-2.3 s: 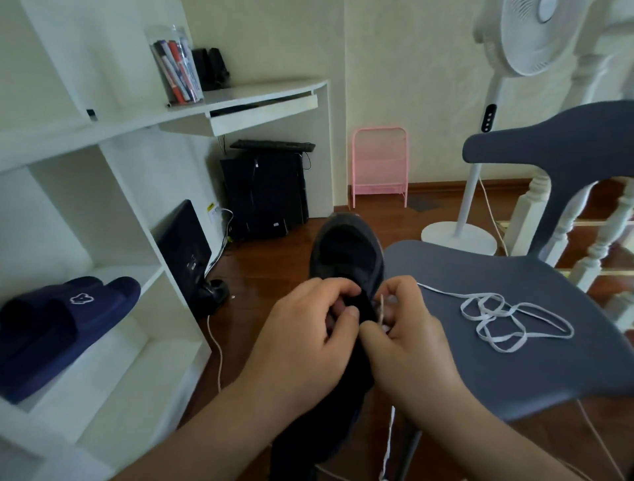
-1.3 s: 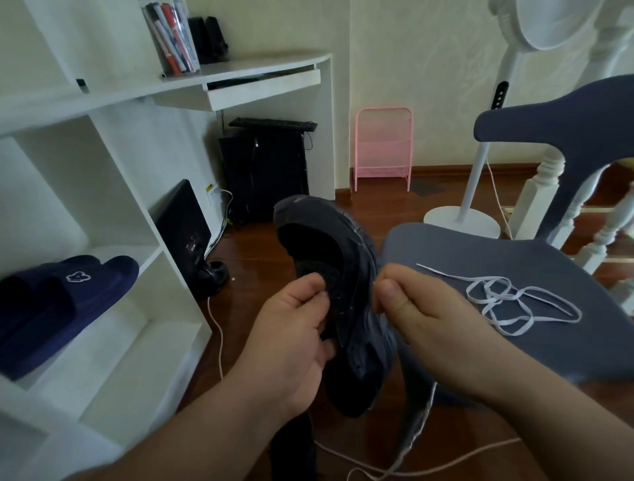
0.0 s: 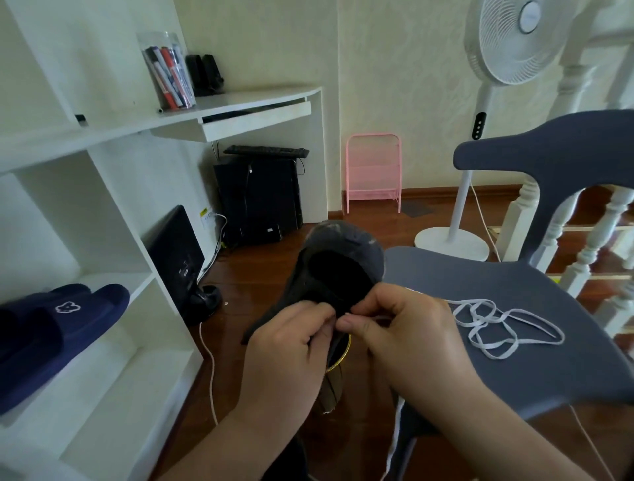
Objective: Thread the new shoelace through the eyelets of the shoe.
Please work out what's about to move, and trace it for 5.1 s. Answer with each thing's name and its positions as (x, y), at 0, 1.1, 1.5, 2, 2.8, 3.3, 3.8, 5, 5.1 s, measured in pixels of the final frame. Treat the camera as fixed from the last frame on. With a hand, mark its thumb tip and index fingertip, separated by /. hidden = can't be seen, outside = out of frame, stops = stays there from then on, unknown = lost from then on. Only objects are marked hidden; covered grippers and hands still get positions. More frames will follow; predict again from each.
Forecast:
black sneaker: (319, 293) (373, 336) (340, 342) (336, 402) (367, 391) (366, 387) (369, 379) (341, 353) (349, 355)
white shoelace: (397, 422) (351, 327) (362, 328) (344, 342) (354, 314) (352, 305) outside (337, 307) (340, 310)
left hand: (327, 314)/(330, 321) (312, 369)/(320, 367) (331, 325)/(338, 319) (335, 332)/(345, 326) (341, 330)/(347, 299) (344, 335)/(349, 308) (333, 334)/(355, 276) (319, 306)/(308, 314) (313, 304)/(307, 315)
right hand: (336, 322)/(350, 313) (410, 295)/(425, 327) (374, 307)/(394, 339) (333, 340)/(338, 334) (355, 311)/(358, 321) (360, 311)/(368, 317) (359, 307)/(376, 305) (367, 320)/(387, 342) (376, 317)/(395, 340)

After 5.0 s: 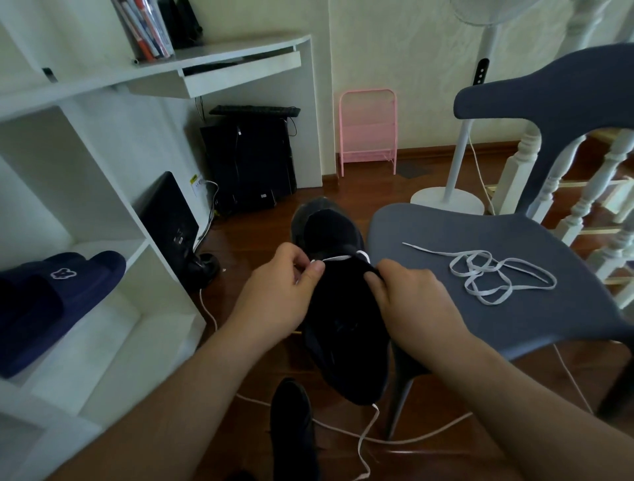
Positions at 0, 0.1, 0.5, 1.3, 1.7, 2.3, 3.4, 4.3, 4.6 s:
black sneaker: (342, 303) (350, 305) (357, 299) (333, 287) (303, 295) (297, 314) outside outside outside
white shoelace: (337, 259) (340, 262) (304, 265) (284, 237) (280, 274) (303, 262) (391, 444) (378, 415) (366, 383)
left hand: (318, 259)/(308, 267) (312, 257)/(307, 268) (237, 273)/(235, 276) (211, 236)/(216, 255) (247, 246)/(250, 241) (289, 282)/(279, 275) (354, 447)/(347, 437) (322, 308)/(349, 301) (313, 247)/(336, 235)
right hand: (366, 271)/(387, 290) (375, 268)/(394, 288) (388, 267)/(402, 291) (374, 248)/(388, 275) (351, 260)/(364, 284) (337, 270)/(348, 294) (414, 419)/(395, 428) (395, 336)/(380, 334) (402, 310)/(356, 263)

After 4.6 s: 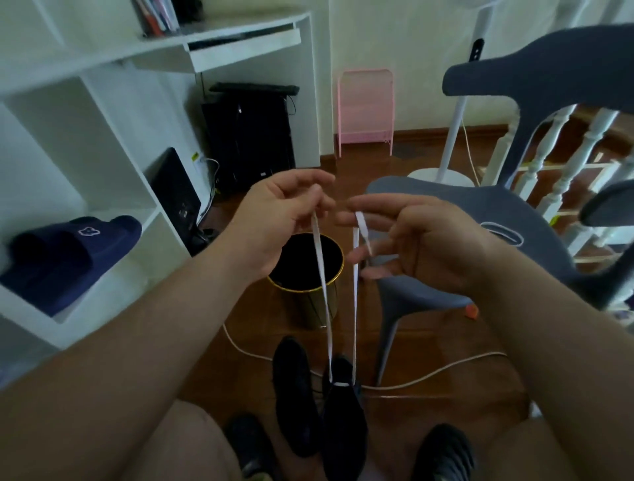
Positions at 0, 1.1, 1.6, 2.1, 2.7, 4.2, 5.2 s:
black sneaker: (344, 419) (344, 419) (344, 419) (344, 419) (344, 419) (344, 402) (348, 415)
white shoelace: (355, 298) (337, 286) (345, 284) (368, 277) (351, 290) (362, 282) (363, 298)
left hand: (314, 194)/(333, 183) (335, 204)/(317, 170) (332, 198)/(336, 198) (299, 239)/(305, 213) (333, 360)/(344, 347) (326, 377)/(332, 384) (310, 352)/(328, 377)
right hand: (383, 241)/(348, 206) (336, 214)/(323, 216) (338, 231)/(329, 234) (369, 223)/(361, 229) (357, 213)/(349, 218) (368, 204)/(355, 213) (361, 209)/(353, 214)

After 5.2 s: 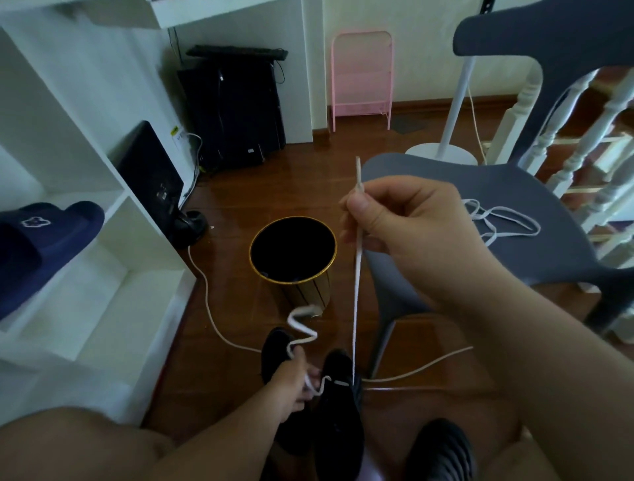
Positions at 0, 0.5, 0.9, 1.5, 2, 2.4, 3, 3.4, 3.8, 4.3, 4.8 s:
black sneaker: (340, 417) (342, 412) (342, 401) (270, 332) (307, 289) (320, 289) (334, 269) (345, 268) (318, 210) (353, 249) (328, 240)
white shoelace: (357, 298) (376, 289) (375, 299) (312, 270) (324, 219) (330, 224) (324, 191) (332, 190) (323, 174) (320, 201) (328, 190)
left hand: (299, 349)/(318, 375) (328, 397)/(316, 383) (323, 391)/(323, 376) (286, 266)/(287, 282) (299, 239)/(318, 240) (306, 235)/(329, 223) (325, 247)/(325, 207) (330, 248)/(343, 191) (293, 202)/(271, 147) (297, 204)/(302, 184) (296, 202)/(299, 195)
right hand: (354, 200)/(343, 206) (369, 187)/(350, 191) (339, 229)/(331, 221) (321, 267)/(322, 274) (330, 223)/(332, 233) (333, 226)/(331, 232) (331, 219)/(337, 199) (341, 211)/(356, 163) (353, 217)/(384, 221) (377, 205)/(388, 227) (363, 204)/(374, 228)

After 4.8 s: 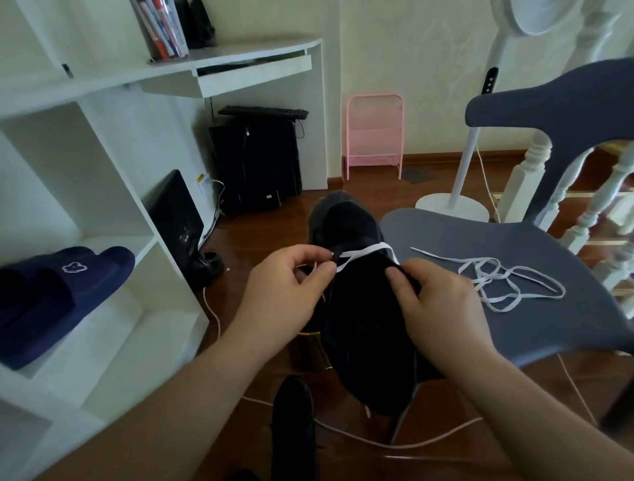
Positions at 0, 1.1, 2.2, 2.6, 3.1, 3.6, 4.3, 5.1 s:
black sneaker: (363, 307) (367, 298) (366, 328) (370, 346) (361, 343) (372, 350) (361, 382) (360, 274)
white shoelace: (359, 254) (359, 258) (315, 281) (304, 301) (337, 277) (351, 286) (339, 295) (357, 229)
left hand: (328, 264)/(331, 257) (318, 266)/(316, 264) (281, 237)/(298, 249) (321, 231)/(342, 232) (372, 278)/(361, 252) (378, 295)/(354, 283) (372, 313)/(330, 290) (328, 254)/(333, 277)
right hand: (392, 269)/(402, 292) (402, 257)/(399, 274) (391, 281)/(384, 293) (384, 282)/(374, 296) (379, 278)/(365, 295) (373, 283)/(362, 279) (364, 298)/(349, 309) (384, 261)/(383, 252)

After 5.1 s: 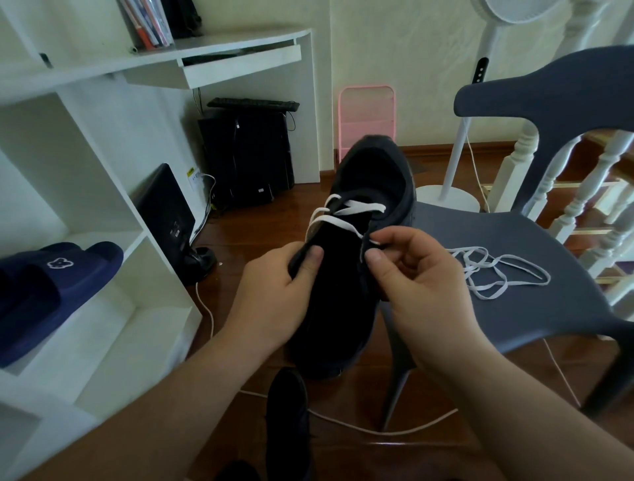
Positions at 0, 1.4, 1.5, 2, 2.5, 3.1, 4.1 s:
black sneaker: (347, 263) (316, 256) (320, 259) (300, 250) (327, 277) (327, 305) (363, 342)
white shoelace: (343, 218) (327, 242) (330, 245) (336, 241) (355, 255) (388, 262) (434, 371)
left hand: (315, 243)/(321, 267) (272, 227)/(276, 223) (279, 230)/(284, 223) (255, 220)/(257, 211) (295, 236)/(302, 232) (298, 248)/(312, 247) (351, 276)/(364, 263)
right hand: (370, 250)/(369, 241) (378, 281)/(375, 278) (370, 260)/(367, 265) (414, 340)/(423, 350) (370, 271)/(374, 282) (420, 216)/(406, 218) (367, 269)/(367, 268)

